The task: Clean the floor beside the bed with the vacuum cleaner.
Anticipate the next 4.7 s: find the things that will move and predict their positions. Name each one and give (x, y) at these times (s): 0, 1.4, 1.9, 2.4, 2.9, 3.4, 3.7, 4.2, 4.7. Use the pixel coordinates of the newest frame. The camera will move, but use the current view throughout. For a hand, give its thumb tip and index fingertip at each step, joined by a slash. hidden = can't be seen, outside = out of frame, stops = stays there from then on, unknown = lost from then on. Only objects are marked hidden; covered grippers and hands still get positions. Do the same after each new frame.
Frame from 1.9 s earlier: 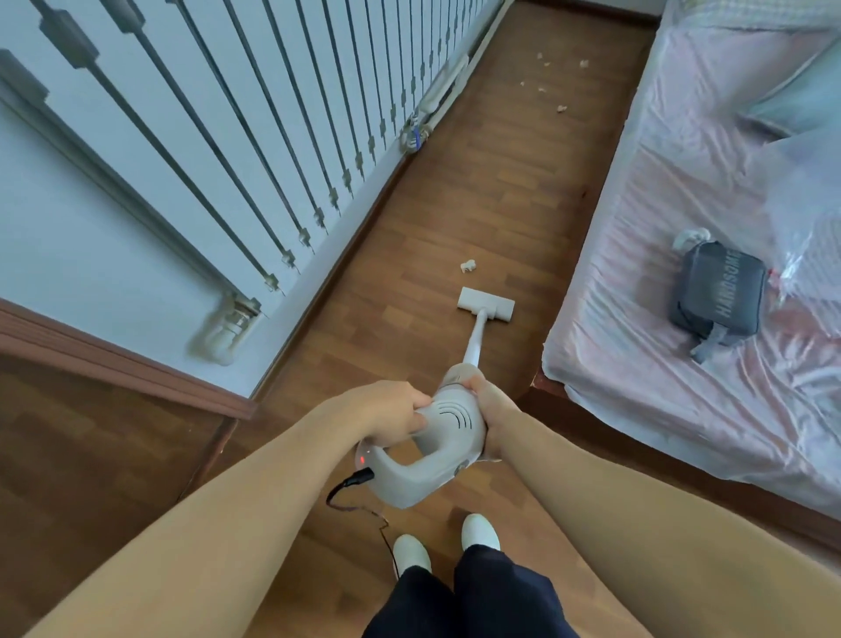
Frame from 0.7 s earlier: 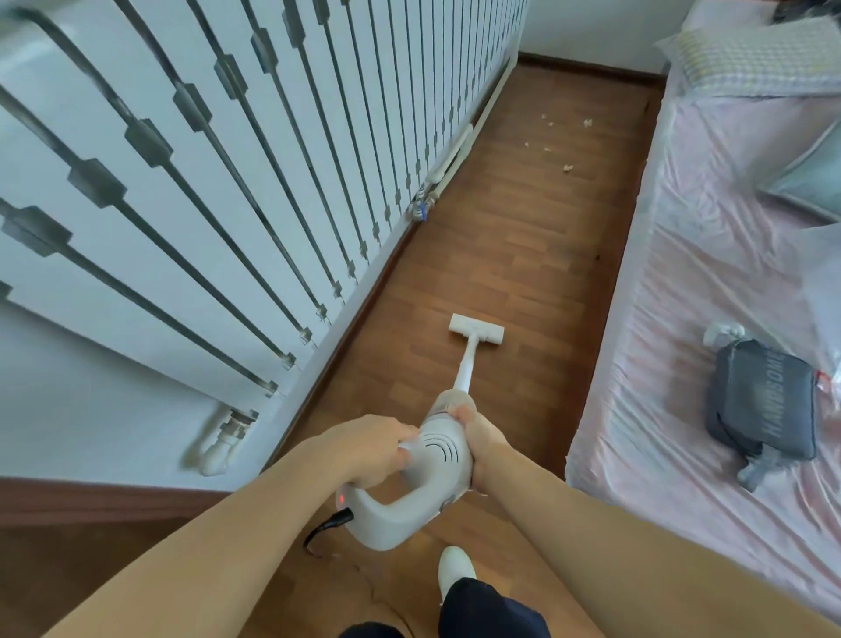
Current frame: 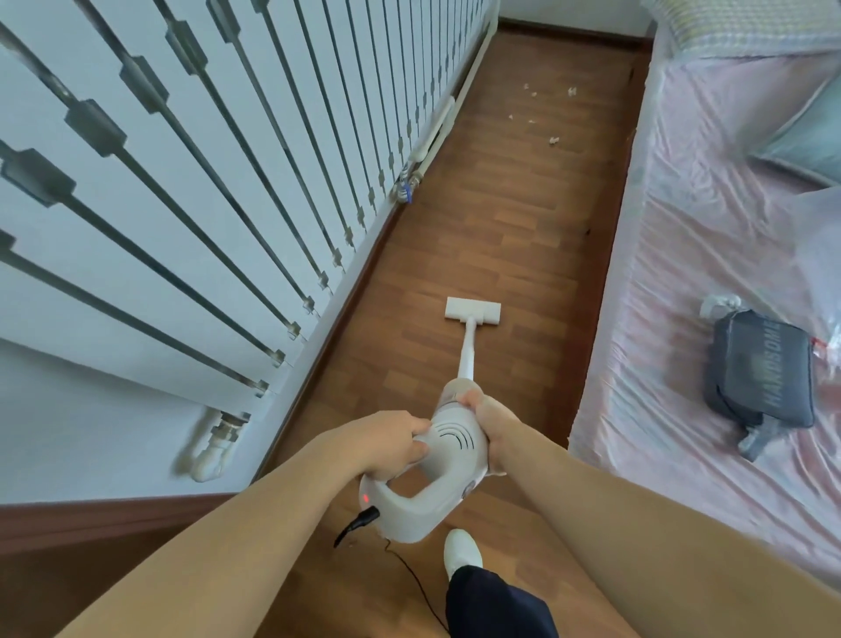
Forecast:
white corded stick vacuum cleaner: (453, 435) outside (325, 550) (465, 507) (521, 401) (517, 373) (491, 333) (430, 240) (461, 196)
left hand: (429, 439)/(437, 418) outside (272, 579)/(295, 545) (419, 514)/(431, 504) (489, 393)/(495, 385) (501, 361)/(501, 355) (470, 324)/(473, 323) (411, 228)/(415, 229) (446, 177)/(450, 180)
right hand: (452, 400)/(450, 417) (242, 599)/(277, 589) (329, 500)/(346, 507) (471, 459)/(465, 475) (514, 375)/(519, 389) (514, 353)/(521, 359) (484, 315)/(489, 322) (425, 225)/(435, 236) (456, 185)/(462, 199)

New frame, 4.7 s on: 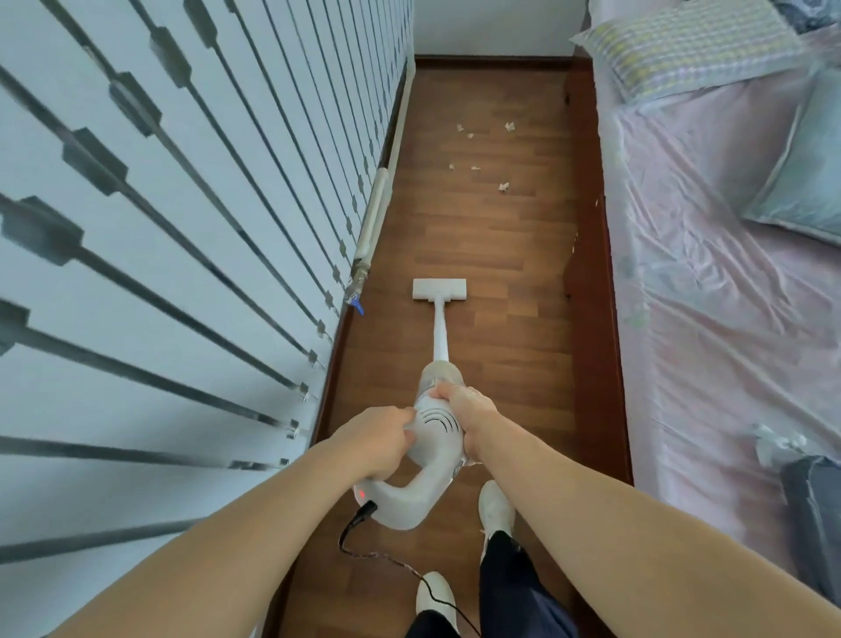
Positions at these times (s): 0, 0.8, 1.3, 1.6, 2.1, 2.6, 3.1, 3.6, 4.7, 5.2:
white corded stick vacuum cleaner: (438, 418) (524, 325) (531, 326) (521, 333) (517, 287) (571, 228) (563, 224) (568, 227) (567, 202) (585, 182)
left hand: (414, 423)/(418, 401) (502, 318)/(507, 313) (502, 327)/(507, 313) (484, 336)/(492, 332) (499, 274)/(503, 272) (555, 212)/(551, 221) (552, 208)/(546, 213) (546, 218)/(547, 221) (557, 181)/(554, 183) (572, 158)/(569, 165)
right hand: (426, 394)/(436, 396) (514, 307)/(517, 316) (515, 303)/(518, 328) (504, 312)/(506, 336) (501, 269)/(502, 296) (552, 214)/(553, 241) (546, 213)/(548, 234) (550, 217)/(552, 237) (549, 193)/(551, 213) (569, 174)/(569, 199)

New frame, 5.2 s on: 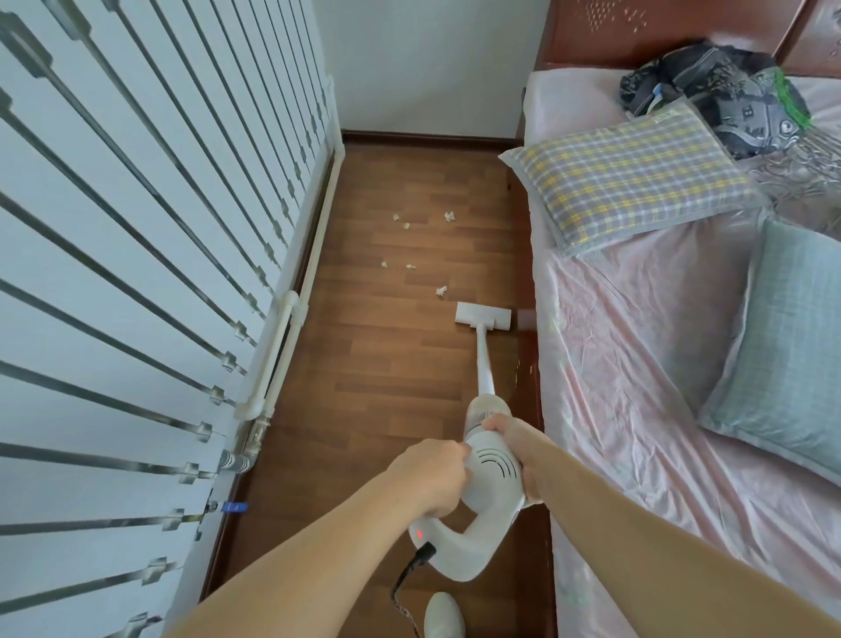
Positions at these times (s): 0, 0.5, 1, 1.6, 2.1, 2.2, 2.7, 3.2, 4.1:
white corded stick vacuum cleaner: (491, 460) (430, 447) (423, 390) (407, 361) (411, 307) (422, 299) (436, 250) (398, 303) (342, 326)
left hand: (463, 466)/(466, 448) (392, 464)/(404, 437) (385, 396)/(396, 384) (377, 350)/(387, 340) (384, 295)/(389, 299) (394, 286)/(398, 288) (412, 235)/(412, 240) (366, 297)/(370, 295) (308, 314)/(320, 305)
right hand: (475, 425)/(479, 448) (412, 416)/(422, 426) (412, 364)/(421, 379) (401, 339)/(406, 357) (406, 289)/(411, 306) (415, 282)/(419, 300) (424, 239)/(430, 258) (386, 287)/(392, 308) (333, 308)/(350, 326)

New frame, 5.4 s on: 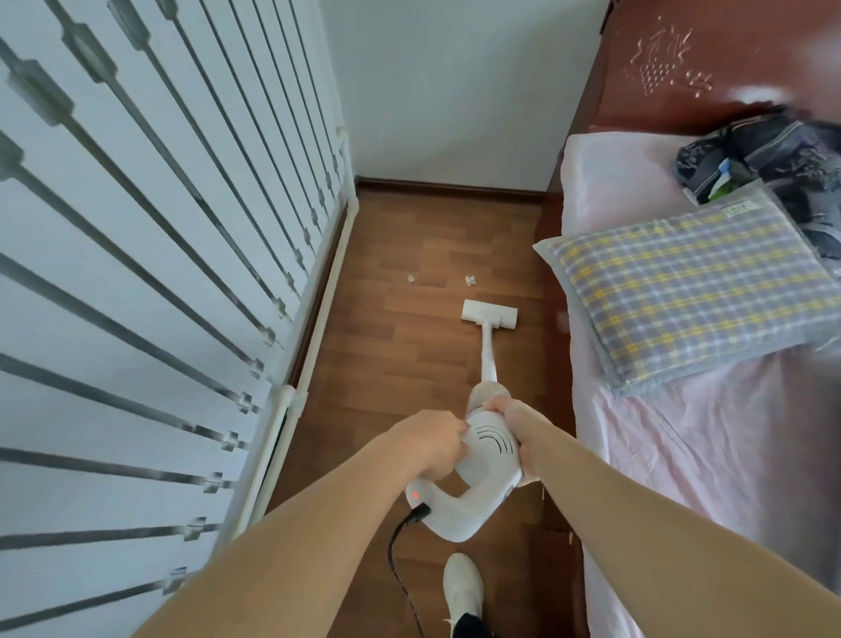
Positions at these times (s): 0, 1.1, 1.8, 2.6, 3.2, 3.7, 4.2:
white corded stick vacuum cleaner: (488, 438) (448, 505) (503, 334) (508, 313) (489, 342) (518, 256) (531, 205)
left hand: (464, 439)/(470, 426) (409, 517)/(411, 512) (484, 320)/(480, 321) (492, 299)/(491, 296) (470, 325)/(468, 327) (504, 237)/(502, 242) (520, 182)/(518, 187)
right hand: (479, 409)/(480, 425) (435, 472)/(439, 488) (487, 315)/(491, 331) (495, 296)/(499, 315) (477, 323)/(480, 342) (506, 244)/(510, 263) (517, 195)/(521, 214)

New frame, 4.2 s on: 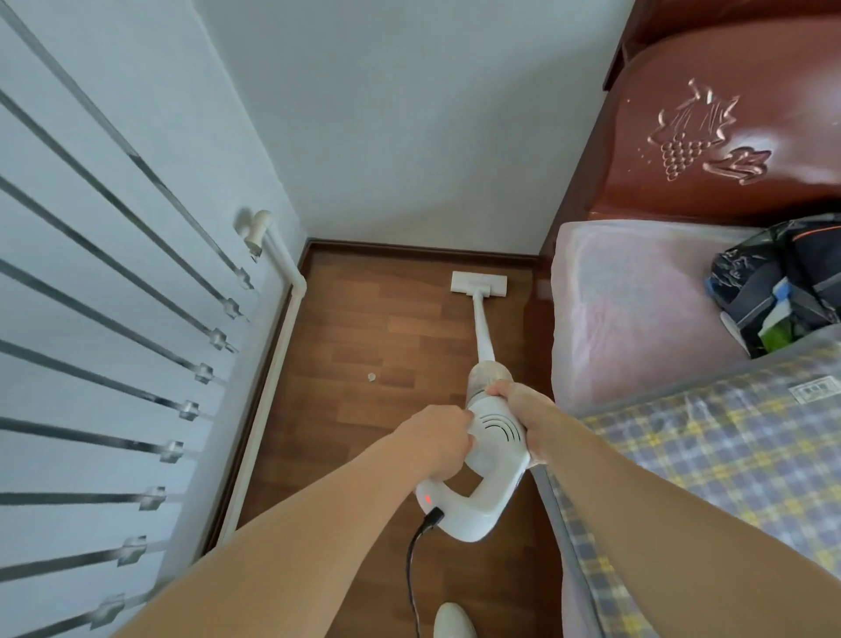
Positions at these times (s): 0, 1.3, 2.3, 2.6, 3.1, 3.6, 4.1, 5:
white corded stick vacuum cleaner: (495, 428) outside outside (269, 609) (333, 438) (400, 435) (367, 545) (237, 533)
left hand: (471, 425)/(472, 409) outside outside outside (290, 449)/(301, 439) (359, 444)/(366, 436) (308, 569)/(332, 540) (176, 565)/(202, 515)
right hand: (478, 391)/(485, 408) outside outside (259, 556)/(295, 555) (321, 405)/(345, 416) (391, 400)/(406, 416) (356, 499)/(377, 509) (233, 487)/(269, 490)

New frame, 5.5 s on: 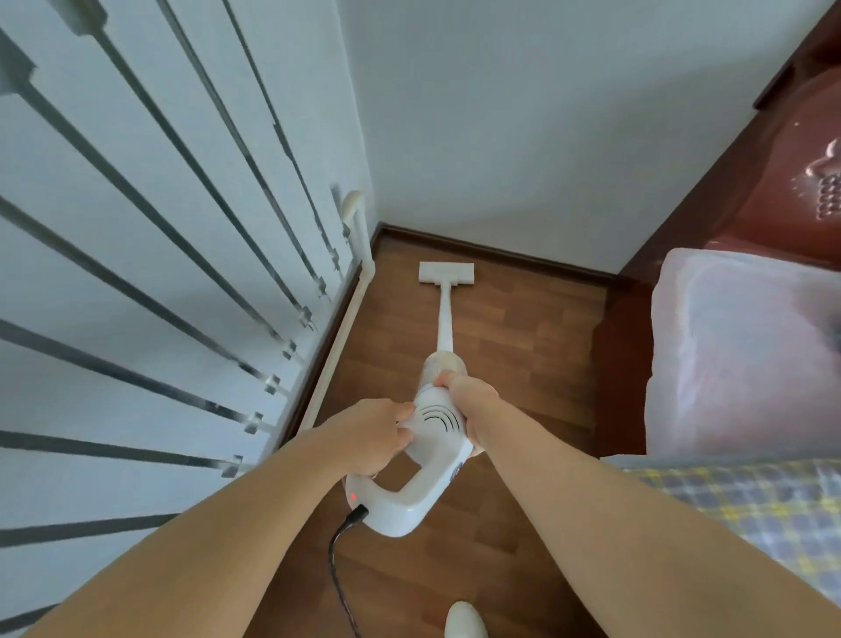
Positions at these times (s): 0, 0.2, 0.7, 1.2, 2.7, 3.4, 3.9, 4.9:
white corded stick vacuum cleaner: (438, 417) (490, 419) (573, 471) (559, 615) outside outside outside outside
left hand: (415, 420)/(418, 391) (463, 419)/(469, 414) (544, 474)/(539, 469) outside/(517, 614) outside outside outside outside
right hand: (428, 382)/(439, 398) (479, 385)/(487, 398) (557, 430)/(555, 450) (539, 545)/(535, 565) outside outside outside outside

